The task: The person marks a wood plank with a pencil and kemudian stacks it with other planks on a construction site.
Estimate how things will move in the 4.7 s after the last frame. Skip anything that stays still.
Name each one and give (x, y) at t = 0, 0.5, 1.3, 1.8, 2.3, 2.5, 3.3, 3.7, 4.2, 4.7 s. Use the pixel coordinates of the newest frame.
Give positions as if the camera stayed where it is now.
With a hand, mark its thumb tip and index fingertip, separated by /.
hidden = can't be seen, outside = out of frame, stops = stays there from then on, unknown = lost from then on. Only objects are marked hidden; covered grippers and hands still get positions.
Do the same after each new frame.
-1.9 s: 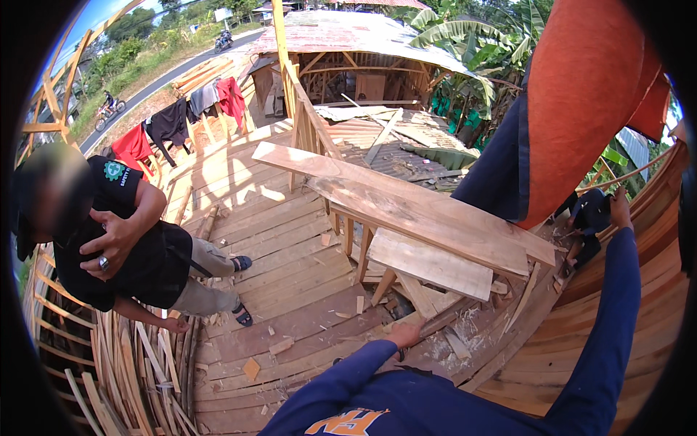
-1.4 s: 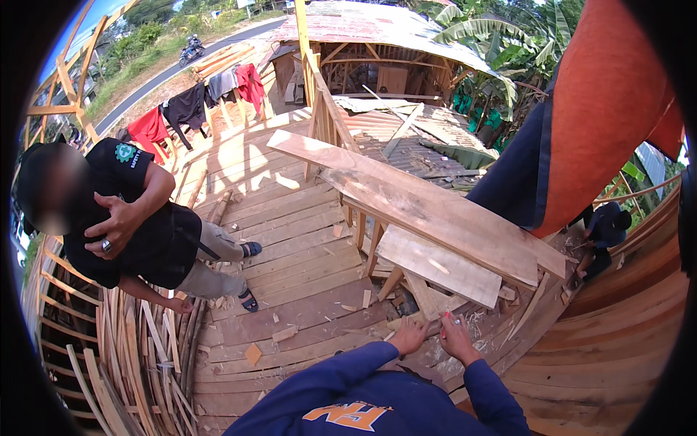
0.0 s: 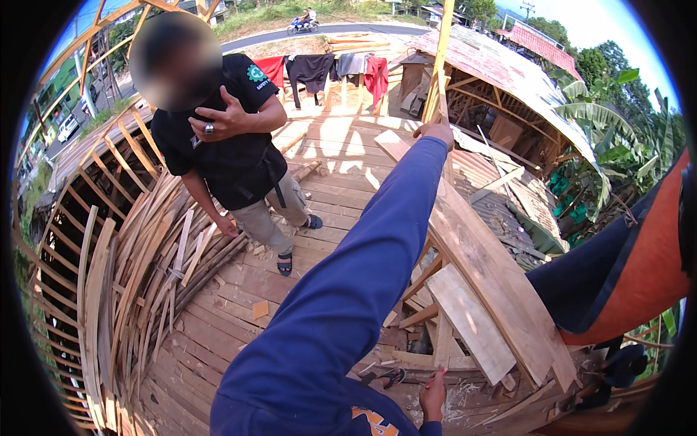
red pencil: (440, 372) (437, 379) hidden hidden hidden hidden hidden (465, 381) hidden hidden
left hand: (444, 139)/(440, 116) (430, 320)/(431, 307) (426, 177)/(420, 172) (393, 239)/(388, 228) (391, 239)/(386, 230) (400, 244)/(395, 234) (433, 332)/(421, 328) (451, 356)/(442, 342) (456, 259)/(440, 248) (430, 163)/(413, 164)
right hand: (429, 388)/(442, 368) (432, 378)/(442, 375) (589, 370)/(589, 370) (563, 388)/(564, 386) (556, 389)/(558, 387) (552, 393)/(551, 391) (457, 378)/(456, 381) (460, 376)/(469, 373) (535, 365)/(537, 367) (575, 368)/(583, 365)

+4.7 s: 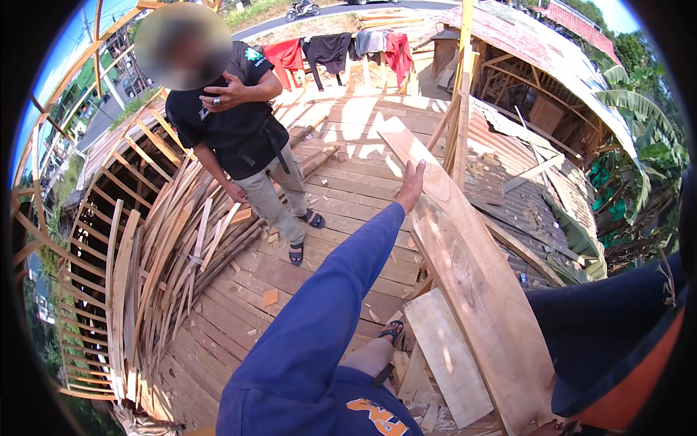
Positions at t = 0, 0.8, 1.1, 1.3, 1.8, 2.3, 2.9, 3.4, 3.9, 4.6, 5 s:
red pencil: hidden (502, 411) (447, 398) (436, 394) (450, 382) (451, 371) (452, 378) (442, 379) (443, 364) (448, 370) (392, 351)
left hand: (422, 162)/(408, 160) (438, 356)/(449, 330) (420, 390)/(437, 370) (415, 389)/(436, 370) (354, 367)/(365, 351) (283, 345)/(284, 340) (306, 352)/(306, 346) (311, 350)/(311, 345) (328, 353)/(327, 347) (420, 332)/(413, 324) (427, 338)/(421, 329)
right hand: (561, 422)/(571, 419) (495, 408)/(513, 406) (439, 396)/(448, 393) (428, 391)/(437, 387) (436, 381)/(447, 379) (447, 371)/(455, 369) (446, 380)/(463, 368) (436, 376)/(444, 372) (427, 371)/(435, 366) (433, 378)/(436, 375) (390, 363)/(386, 363)

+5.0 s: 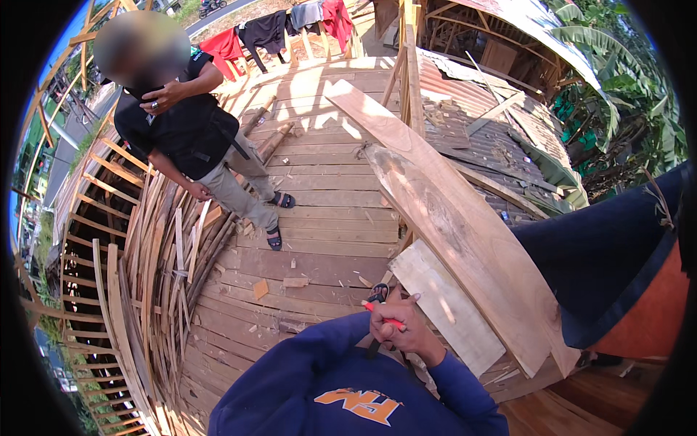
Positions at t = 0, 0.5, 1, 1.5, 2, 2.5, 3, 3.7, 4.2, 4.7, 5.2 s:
red pencil: (384, 316) (429, 313) (444, 328) (448, 324) (407, 320) (366, 333) (379, 328) (506, 296) (515, 286) (513, 288) (508, 300)
left hand: (420, 294)/(412, 285) (419, 298)/(411, 289) (423, 311)/(406, 283) (428, 318)/(406, 288) (425, 324)/(410, 294) (432, 322)/(408, 291) (419, 322)/(411, 297) (433, 324)/(411, 297) (416, 260)/(408, 262) (402, 197)/(390, 200) (398, 201)/(381, 192)
right hand: (384, 329)/(382, 329) (414, 321)/(421, 315) (435, 337)/(435, 330) (433, 335)/(437, 331) (391, 326)/(402, 326) (355, 353)/(376, 342) (363, 340)/(377, 337) (485, 313)/(512, 277) (484, 313)/(514, 274) (480, 316)/(511, 276) (477, 321)/(508, 288)

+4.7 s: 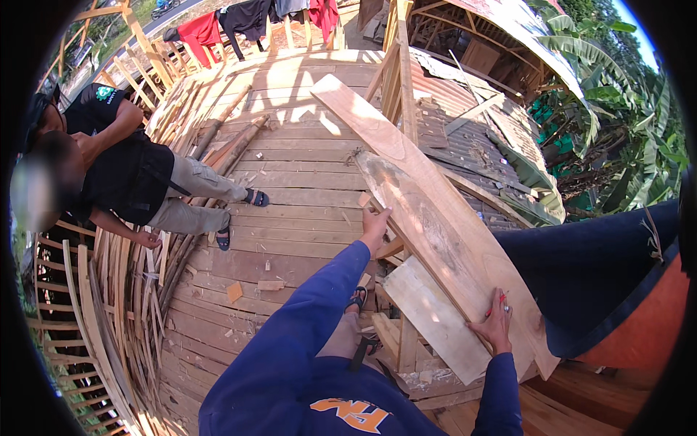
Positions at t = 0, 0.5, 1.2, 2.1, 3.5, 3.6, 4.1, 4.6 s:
red pencil: (502, 301) (497, 312) (495, 359) (357, 309) hidden hidden (226, 186) (328, 232)
left hand: (392, 207)/(377, 209) (387, 212)/(368, 200) (336, 307)/(330, 302) (282, 301)/(281, 303) (220, 249)/(222, 253) (216, 251)/(219, 256) (201, 248)/(202, 250) (257, 182)/(259, 179)
right hand: (470, 327)/(500, 289) (467, 333)/(498, 301) (480, 355)/(484, 350) (344, 309)/(347, 308) (287, 186)/(293, 193) (282, 195)/(289, 202) (219, 183)/(226, 191) (326, 220)/(324, 221)

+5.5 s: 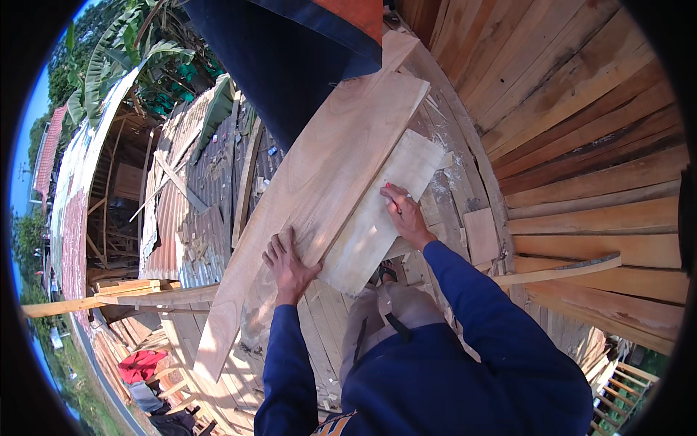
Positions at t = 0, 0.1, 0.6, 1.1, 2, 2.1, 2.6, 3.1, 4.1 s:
short pale wood plank: (379, 215) (379, 215) (379, 215) (379, 215) (379, 215) (379, 215) (380, 211) (378, 219) (412, 233)
red pencil: (392, 198) (398, 196) (424, 143) (417, 146) (418, 148) (419, 148) (432, 144) (438, 149) (468, 163)
left hand: (318, 264)/(287, 229) (320, 265)/(288, 229) (382, 238)/(376, 206) (390, 231)/(378, 204) (393, 229)/(382, 201) unknown
right hand: (391, 203)/(387, 187) (396, 198)/(393, 182) (419, 142)/(419, 138) (413, 144)/(414, 136) (415, 143)/(413, 139) (413, 143)/(412, 138) (415, 150)/(429, 140) (423, 151)/(431, 146) (457, 165)/(463, 161)

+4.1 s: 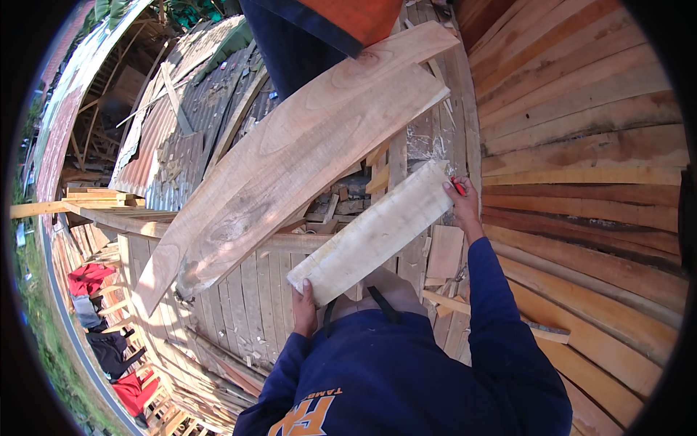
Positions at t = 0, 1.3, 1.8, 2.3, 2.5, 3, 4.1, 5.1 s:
short pale wood plank: (372, 234) (356, 221) (356, 219) (360, 222) (363, 221) (370, 224) (373, 228) (357, 220)
red pencil: (457, 186) (440, 167) (432, 154) (433, 148) (436, 147) (446, 147) hidden (428, 104)
left hand: (305, 280)/(305, 274) (281, 263)/(281, 253) (278, 261)/(273, 252) (280, 263)/(276, 254) (284, 262)/(281, 254) (283, 262)/(284, 256) (285, 273)/(285, 263) (385, 258)/(358, 203)
right hand: (445, 184)/(453, 182) (427, 167)/(434, 164) (422, 162)/(428, 153) (427, 158)/(429, 145) (429, 157)/(431, 143) (437, 157)/(437, 142) (456, 144)/(453, 141) (462, 102)/(435, 99)

